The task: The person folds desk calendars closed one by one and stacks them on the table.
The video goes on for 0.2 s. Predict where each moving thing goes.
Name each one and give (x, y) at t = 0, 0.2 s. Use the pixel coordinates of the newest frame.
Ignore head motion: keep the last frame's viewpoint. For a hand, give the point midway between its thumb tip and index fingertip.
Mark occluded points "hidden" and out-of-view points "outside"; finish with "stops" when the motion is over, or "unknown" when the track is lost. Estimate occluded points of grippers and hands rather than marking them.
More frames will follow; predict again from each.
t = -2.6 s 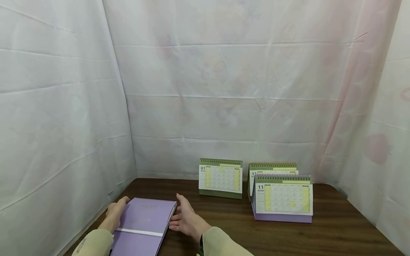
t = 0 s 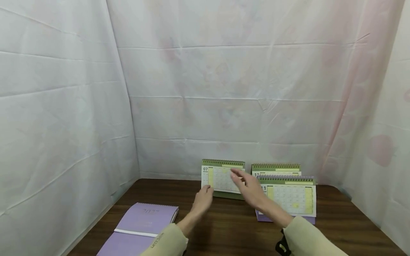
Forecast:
left hand: (210, 188) (221, 186)
right hand: (231, 173) (249, 164)

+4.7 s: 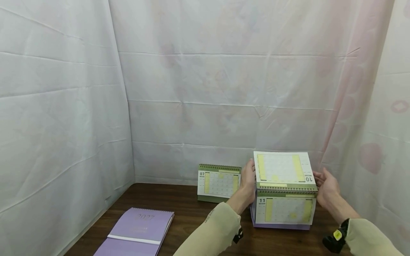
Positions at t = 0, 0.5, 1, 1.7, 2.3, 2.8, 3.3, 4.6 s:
purple 2027 desk calendar: (284, 202) (285, 202) (287, 205) (289, 208) (283, 206) (283, 206) (283, 207) (275, 207)
left hand: (255, 160) (257, 167) (266, 173) (272, 178) (267, 187) (259, 185) (254, 189) (249, 189)

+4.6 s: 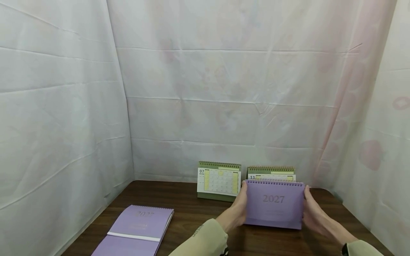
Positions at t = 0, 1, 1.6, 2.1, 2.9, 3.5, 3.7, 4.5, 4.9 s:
purple 2027 desk calendar: (274, 204) (260, 206) (254, 208) (254, 208) (252, 206) (251, 206) (251, 207) (251, 212) (251, 217)
left hand: (248, 186) (228, 186) (220, 188) (223, 189) (224, 194) (226, 196) (225, 195) (224, 199) (223, 205)
right hand: (302, 190) (287, 190) (283, 189) (283, 190) (284, 184) (284, 186) (284, 187) (280, 194) (277, 202)

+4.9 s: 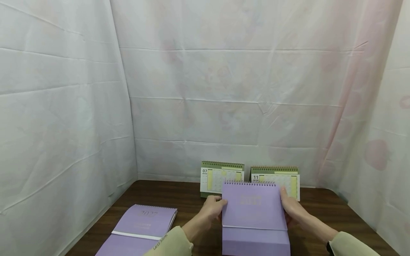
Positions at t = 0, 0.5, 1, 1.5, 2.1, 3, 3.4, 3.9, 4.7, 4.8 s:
purple 2027 desk calendar: (254, 217) (253, 222) (251, 228) (249, 230) (248, 231) (247, 232) stops
left hand: (226, 205) (223, 213) (220, 222) (218, 225) (218, 223) (219, 222) (220, 223) (219, 222) (238, 215) (239, 218)
right hand: (280, 202) (274, 202) (272, 206) (271, 209) (269, 212) (267, 215) (266, 215) (268, 218) (250, 214) (249, 215)

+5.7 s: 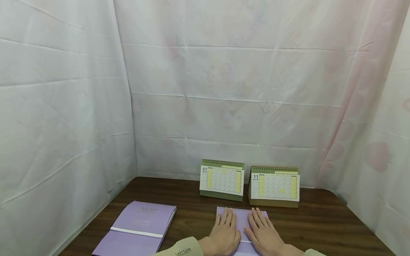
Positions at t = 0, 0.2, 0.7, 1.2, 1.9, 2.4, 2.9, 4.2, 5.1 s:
right hand: (246, 225) (246, 226) (246, 227) (246, 227) (246, 227) (246, 227) (248, 227) (270, 220) (268, 220)

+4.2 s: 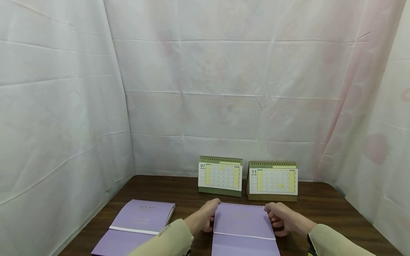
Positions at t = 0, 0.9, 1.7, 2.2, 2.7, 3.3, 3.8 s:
purple 2027 desk calendar: (244, 231) (241, 228) (230, 225) (221, 222) (212, 220) (203, 219) (193, 217)
left hand: (216, 209) (214, 203) (204, 199) (197, 198) (190, 196) (182, 194) (174, 193)
right hand: (268, 215) (266, 216) (256, 212) (247, 210) (239, 207) (231, 205) (223, 204)

